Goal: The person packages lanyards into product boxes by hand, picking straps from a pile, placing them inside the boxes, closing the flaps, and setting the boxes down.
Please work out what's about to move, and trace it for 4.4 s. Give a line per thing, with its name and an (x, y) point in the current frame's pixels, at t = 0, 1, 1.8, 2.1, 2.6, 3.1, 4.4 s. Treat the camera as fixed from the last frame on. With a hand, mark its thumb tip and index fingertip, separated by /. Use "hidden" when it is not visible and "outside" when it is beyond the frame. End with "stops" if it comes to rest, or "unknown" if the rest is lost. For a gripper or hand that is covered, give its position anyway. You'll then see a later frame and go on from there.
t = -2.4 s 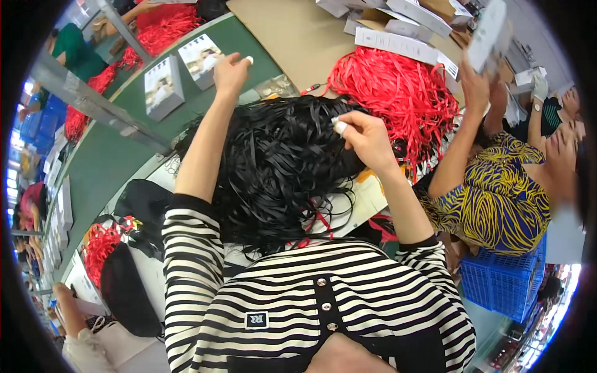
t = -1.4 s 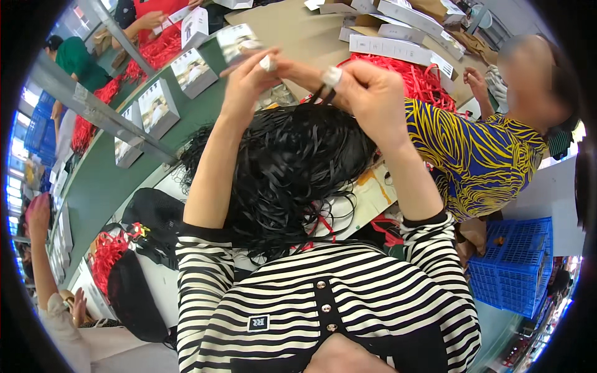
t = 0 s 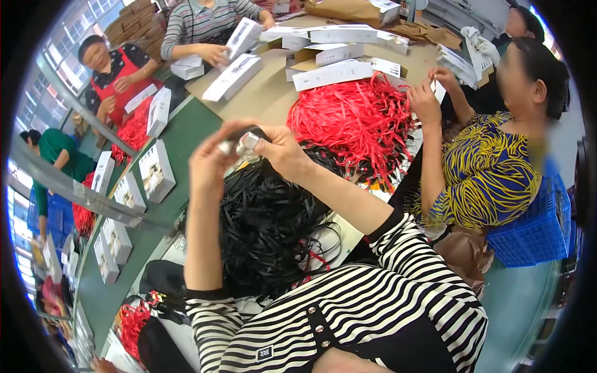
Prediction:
white fan product box: (332, 75) (329, 79) (250, 123) (263, 121) (236, 116) (204, 115) (82, 249)
black lanyard: (246, 136) (373, 70) (328, 15) (289, 33) hidden hidden hidden
left hand: (222, 148)/(223, 131) (267, 167)/(271, 160) (241, 168)/(250, 148) (251, 170)/(254, 144) (245, 169)/(250, 144) (219, 158)/(225, 148) (233, 162)/(231, 157)
right hand: (246, 141)/(237, 144) (364, 67)/(369, 70) (318, 6)/(314, 17) outside/(263, 11) (281, 30)/(283, 36) (283, 165)/(284, 154) (285, 165)/(283, 158)

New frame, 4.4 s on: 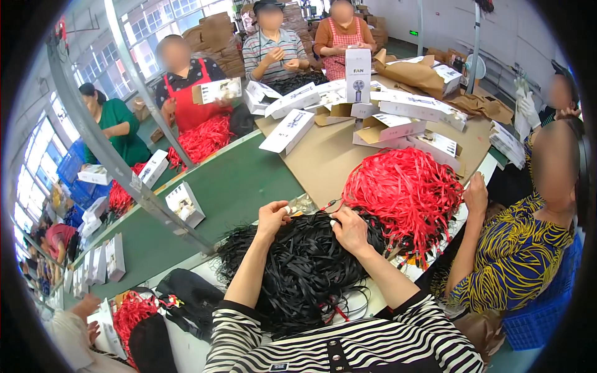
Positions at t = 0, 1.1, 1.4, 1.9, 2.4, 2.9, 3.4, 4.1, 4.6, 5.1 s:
black lanyard: hidden hidden hidden (336, 205) (339, 217) (326, 184) (290, 193) (274, 163) (275, 143) (325, 204)
left hand: (288, 207)/(287, 202) (250, 138)/(149, 31) (252, 134)/(209, 58) (331, 209)/(328, 195) (336, 228)/(339, 202) (308, 206)/(315, 202) (305, 236)/(305, 188) (237, 162)/(251, 140) (196, 83)/(213, 64) (309, 209)/(313, 202)
right hand: (335, 223)/(335, 217) (335, 222)/(335, 216) (338, 221)/(338, 215) (347, 213)/(349, 202) (351, 218)/(340, 211) (351, 176)/(346, 166) (296, 170)/(287, 155) (355, 183)/(347, 171) (263, 165)/(258, 168) (319, 169)/(317, 175)

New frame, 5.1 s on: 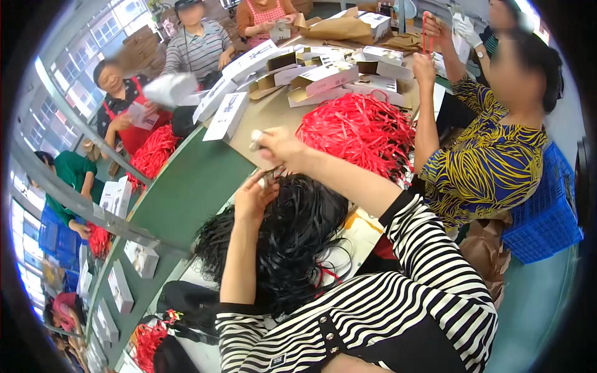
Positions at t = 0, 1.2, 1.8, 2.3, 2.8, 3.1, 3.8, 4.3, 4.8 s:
white fan product box: (324, 84) (284, 107) (282, 186) (292, 149) (275, 150) (265, 144) (166, 185) (87, 320) (87, 320)
black lanyard: (276, 168) hidden (376, 164) (373, 96) (309, 105) hidden hidden hidden hidden
left hand: (264, 179)/(267, 172) (269, 188)/(279, 183) (245, 190)/(270, 179) (252, 189)/(261, 180) (248, 191)/(256, 182) (248, 190)/(256, 178) (172, 209)/(180, 203) (234, 175)/(241, 170) (246, 184)/(251, 181)
right hand: (259, 136)/(260, 143) (331, 135)/(335, 148) (373, 166)/(380, 167) (361, 46)/(367, 56) (283, 67)/(291, 76) (305, 69)/(311, 72) (328, 177)/(329, 175) (329, 168)/(329, 163) (287, 160)/(279, 158)

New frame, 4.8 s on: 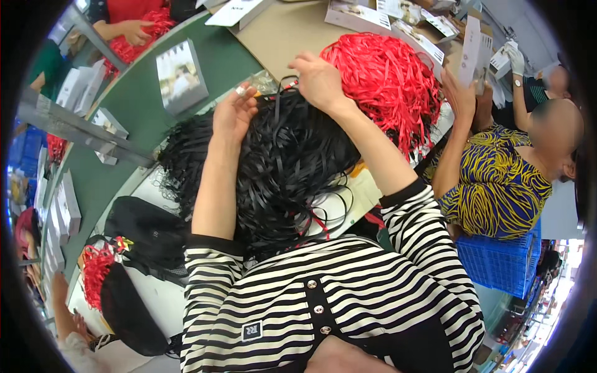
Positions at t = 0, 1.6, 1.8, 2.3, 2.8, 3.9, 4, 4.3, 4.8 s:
white fan product box: outside outside outside outside outside outside outside outside (261, 43)
black lanyard: (285, 89) (55, 94) outside (166, 5) (239, 12) (339, 26) (324, 25) (335, 26) (406, 115)
right hand: (304, 75)/(295, 69) (390, 53)/(374, 10) (302, 41)/outside (271, 88)/(272, 37) (234, 50)/(217, 63) outside outside outside (376, 45)/(379, 51)

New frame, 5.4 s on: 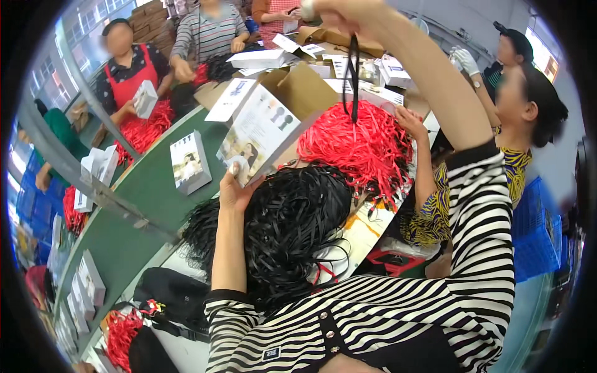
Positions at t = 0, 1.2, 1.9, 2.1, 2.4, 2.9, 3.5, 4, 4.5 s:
white fan product box: (268, 126) (273, 122) (206, 131) (170, 142) (160, 174) stops
black lanyard: (352, 79) (296, 43) hidden hidden hidden hidden hidden hidden hidden
black lanyard: hidden hidden hidden hidden hidden hidden (311, 213) (311, 90) (271, 131)
left hand: (236, 163)/(244, 155) (242, 156)/(250, 151) (198, 169)/(209, 161) (170, 172)/(182, 168) (190, 159)/(193, 156) (221, 178)/(223, 175) (235, 159)/(241, 153) (234, 131)/(251, 105) (205, 74)/(240, 44)
right hand: (309, 12)/(323, 26) outside (290, 152)/(287, 152) (294, 202)/(291, 190) (298, 196)/(294, 191) (302, 195)/(294, 184) (304, 188)/(291, 179) (385, 48)/(374, 36) (314, 147)/(301, 145)

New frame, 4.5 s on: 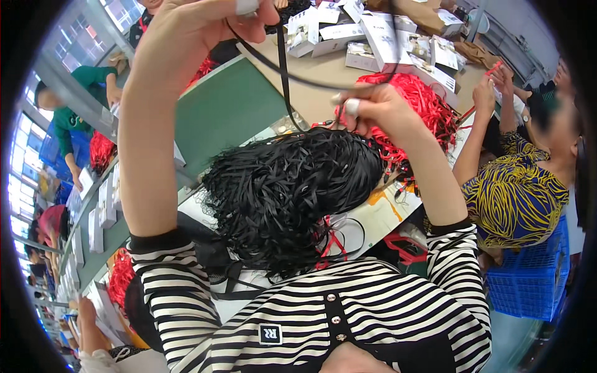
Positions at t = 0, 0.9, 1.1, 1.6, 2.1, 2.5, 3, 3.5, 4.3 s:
white fan product box: (385, 42) (385, 42) (385, 42) (385, 42) (388, 42) (385, 37) (375, 48) (359, 47) (284, 112)
black lanyard: (298, 79) (297, 62) (320, 71) (350, 110) (405, 93) (402, 93) (414, 89) (399, 89) (304, 23)
left hand: (209, 8)/outside (205, 44)/(210, 35) (268, 95)/(271, 89) (287, 119)/(294, 114) (296, 136)/(301, 131) (297, 133)/(302, 127) (297, 135)/(303, 132) (350, 60)/(349, 59) (270, 157)/(276, 133)
right hand: (350, 107)/(336, 103) (339, 67)/(328, 64) (356, 50)/(348, 42) (330, 76)/(334, 87) (388, 52)/(405, 55) (392, 74)/(401, 69) (416, 55)/(420, 55) (380, 66)/(383, 69) outside

